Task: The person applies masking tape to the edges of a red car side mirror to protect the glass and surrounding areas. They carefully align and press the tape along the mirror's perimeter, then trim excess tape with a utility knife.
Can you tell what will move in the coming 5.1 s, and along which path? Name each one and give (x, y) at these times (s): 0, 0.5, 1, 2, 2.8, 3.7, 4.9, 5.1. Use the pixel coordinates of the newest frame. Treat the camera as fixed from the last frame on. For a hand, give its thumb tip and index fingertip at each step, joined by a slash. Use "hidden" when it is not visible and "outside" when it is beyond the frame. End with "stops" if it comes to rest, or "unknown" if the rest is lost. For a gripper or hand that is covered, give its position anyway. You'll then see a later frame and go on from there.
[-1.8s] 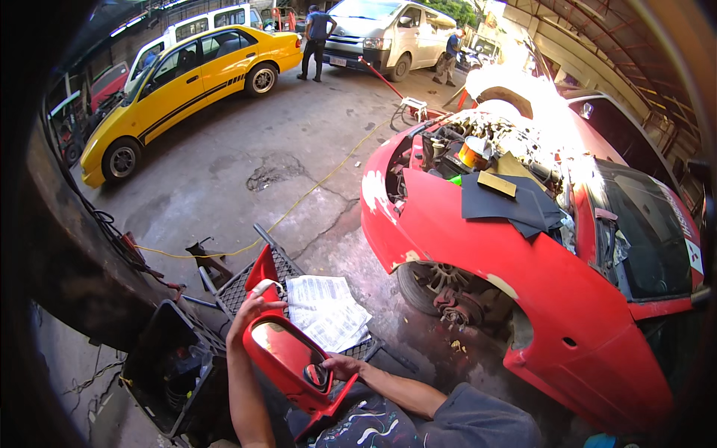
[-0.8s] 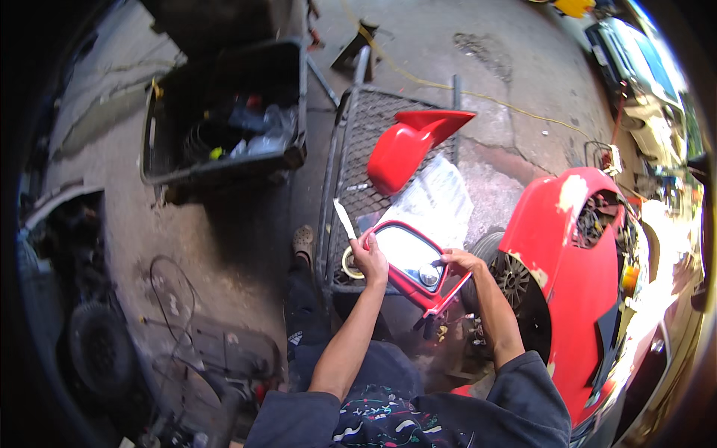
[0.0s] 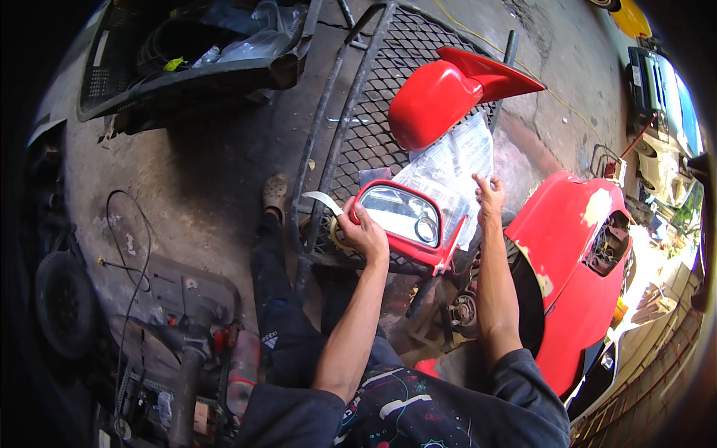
strip of masking tape: (323, 200) (324, 190) (359, 193) (387, 155) (394, 206) (426, 116) (438, 121) (438, 121)
strip of masking tape: hidden (491, 219) (482, 248) (433, 244) (361, 253) (352, 260) (411, 188) (407, 190)
left hand: (356, 204)/(351, 201) (366, 198)/(351, 193) (353, 202)/(365, 201) (405, 211)/(391, 162) (358, 268)/(407, 211) (359, 269)/(342, 196) (389, 182)/(388, 178) (383, 183)/(381, 180)
right hand: (476, 177)/(486, 177) (499, 219)/(497, 213) (486, 255)/(492, 244) (488, 290)/(465, 277) (405, 218)/(413, 189) (428, 111)/(447, 125) (433, 198)/(431, 192) (431, 202)/(429, 197)

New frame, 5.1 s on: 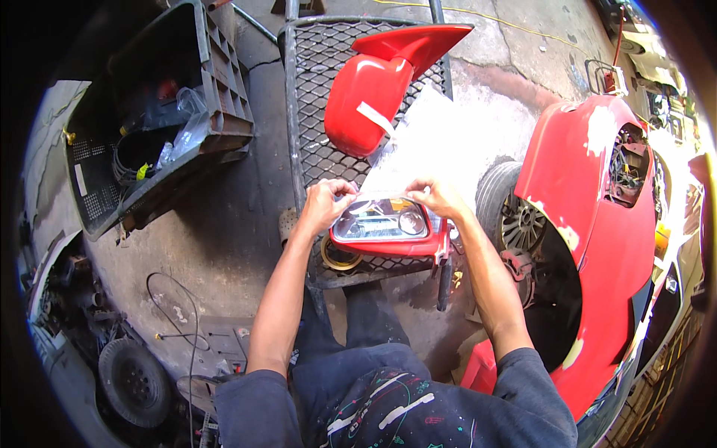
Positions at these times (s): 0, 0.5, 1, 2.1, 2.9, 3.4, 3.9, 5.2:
left hand: (353, 198)/(351, 195) (347, 202)/(343, 200) (342, 201)/(336, 202) (339, 203)/(338, 200) (342, 204)/(339, 201) (337, 202)/(339, 199) (341, 206)/(337, 201) (338, 209)/(338, 206)

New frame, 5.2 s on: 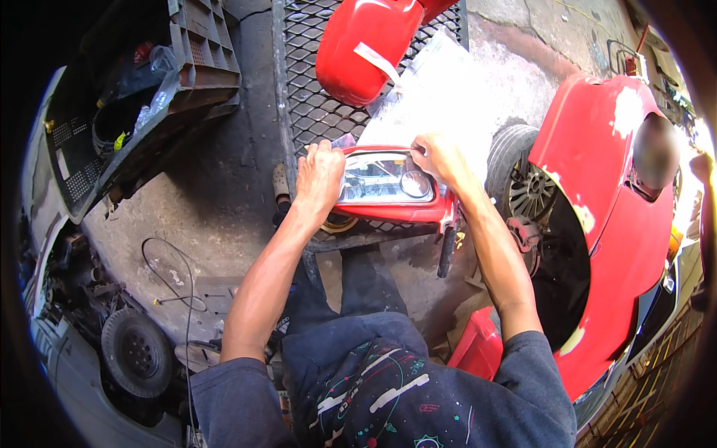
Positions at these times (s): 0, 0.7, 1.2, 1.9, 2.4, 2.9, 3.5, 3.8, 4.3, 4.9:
left hand: (332, 165)/(332, 161) (332, 167)/(331, 166) (343, 163)/(348, 144) (371, 183)/(373, 150) (367, 229)/(362, 168) (367, 230)/(376, 168) (368, 228)/(354, 172) (366, 226)/(360, 169) (372, 225)/(375, 175) (356, 189)/(341, 154)
right hand: (414, 153)/(415, 148) (415, 160)/(414, 155) (422, 158)/(402, 148) (396, 171)/(381, 151) (406, 181)/(400, 157) (412, 184)/(409, 157) (399, 188)/(400, 154) (394, 186)/(397, 153) (401, 109)/(408, 100) (401, 78)/(406, 76)

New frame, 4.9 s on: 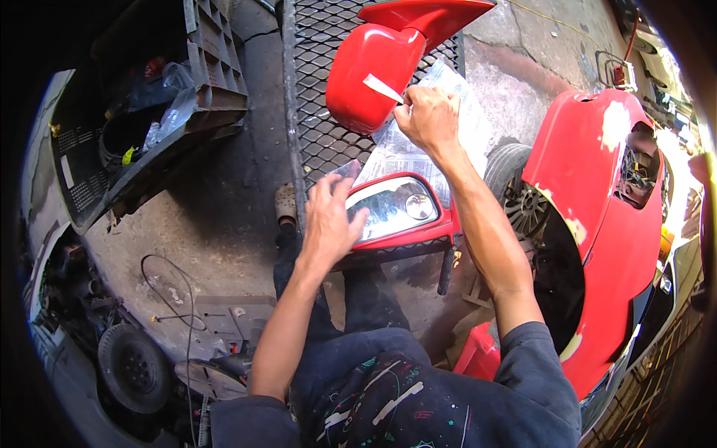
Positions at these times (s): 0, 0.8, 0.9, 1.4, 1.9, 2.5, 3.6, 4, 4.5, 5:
strip of masking tape: (384, 88) (437, 175) (442, 180) (420, 209) (401, 196) (410, 181) stops
left hand: (363, 212)/(349, 179) (405, 163)/(418, 156) (409, 168)/(416, 159) (396, 200)/(393, 194) (392, 192)/(389, 184) (400, 184)/(399, 177) stops
right hand: (405, 107)/(409, 105) (457, 178)/(458, 176) (460, 180)/(462, 177) (432, 212)/(435, 190) (412, 205)/(419, 181) (422, 187)/(424, 181) (417, 186)/(420, 186) (418, 186)/(420, 184) stops

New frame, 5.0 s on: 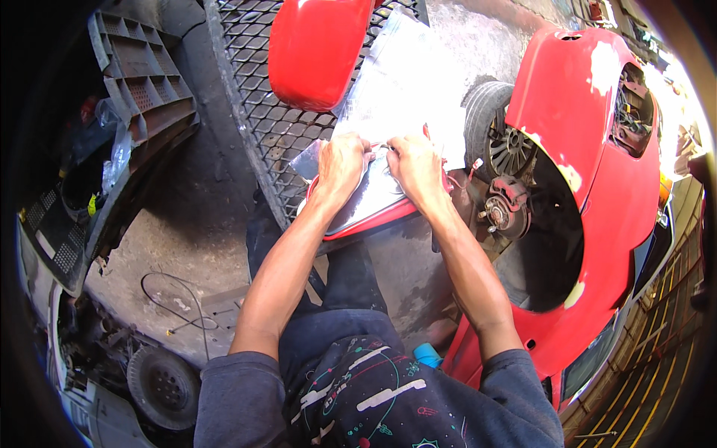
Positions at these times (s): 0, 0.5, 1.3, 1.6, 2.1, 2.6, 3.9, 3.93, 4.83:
left hand: (371, 154)/(365, 149) (373, 161)/(365, 145) (369, 153)/(368, 147) (369, 157)/(364, 152) (368, 155)/(364, 153) (367, 156)/(363, 152) (363, 167)/(365, 158) (363, 167)/(364, 158) (366, 165)/(380, 146)

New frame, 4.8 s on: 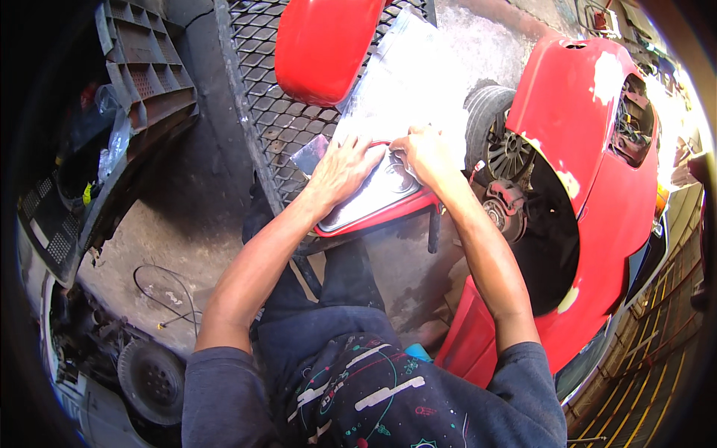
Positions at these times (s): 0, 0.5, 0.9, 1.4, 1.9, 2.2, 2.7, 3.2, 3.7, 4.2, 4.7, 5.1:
strip of masking tape: (388, 150) (394, 149) (406, 156) (408, 160) (402, 156) (404, 158) (405, 161) (404, 160) (412, 169) (420, 176) stops
left hand: (368, 163)/(383, 145) (380, 154)/(375, 148) (382, 167)/(393, 148) (372, 168)/(389, 148) (385, 160)/(393, 146) (391, 158)/(395, 146) (392, 159)/(398, 148) (390, 158)/(397, 147) (395, 164)/(401, 154) (405, 176)/(411, 169) stops
right hand: (401, 152)/(393, 145) (407, 148)/(406, 141) (423, 166)/(421, 153) (427, 165)/(429, 158) (414, 170)/(417, 161) (416, 173)/(419, 164) (415, 172)/(419, 165) (415, 175)/(418, 170) (422, 188)/(430, 189) (433, 188)/(435, 183) (419, 186)/(433, 180) (428, 181)/(432, 177)

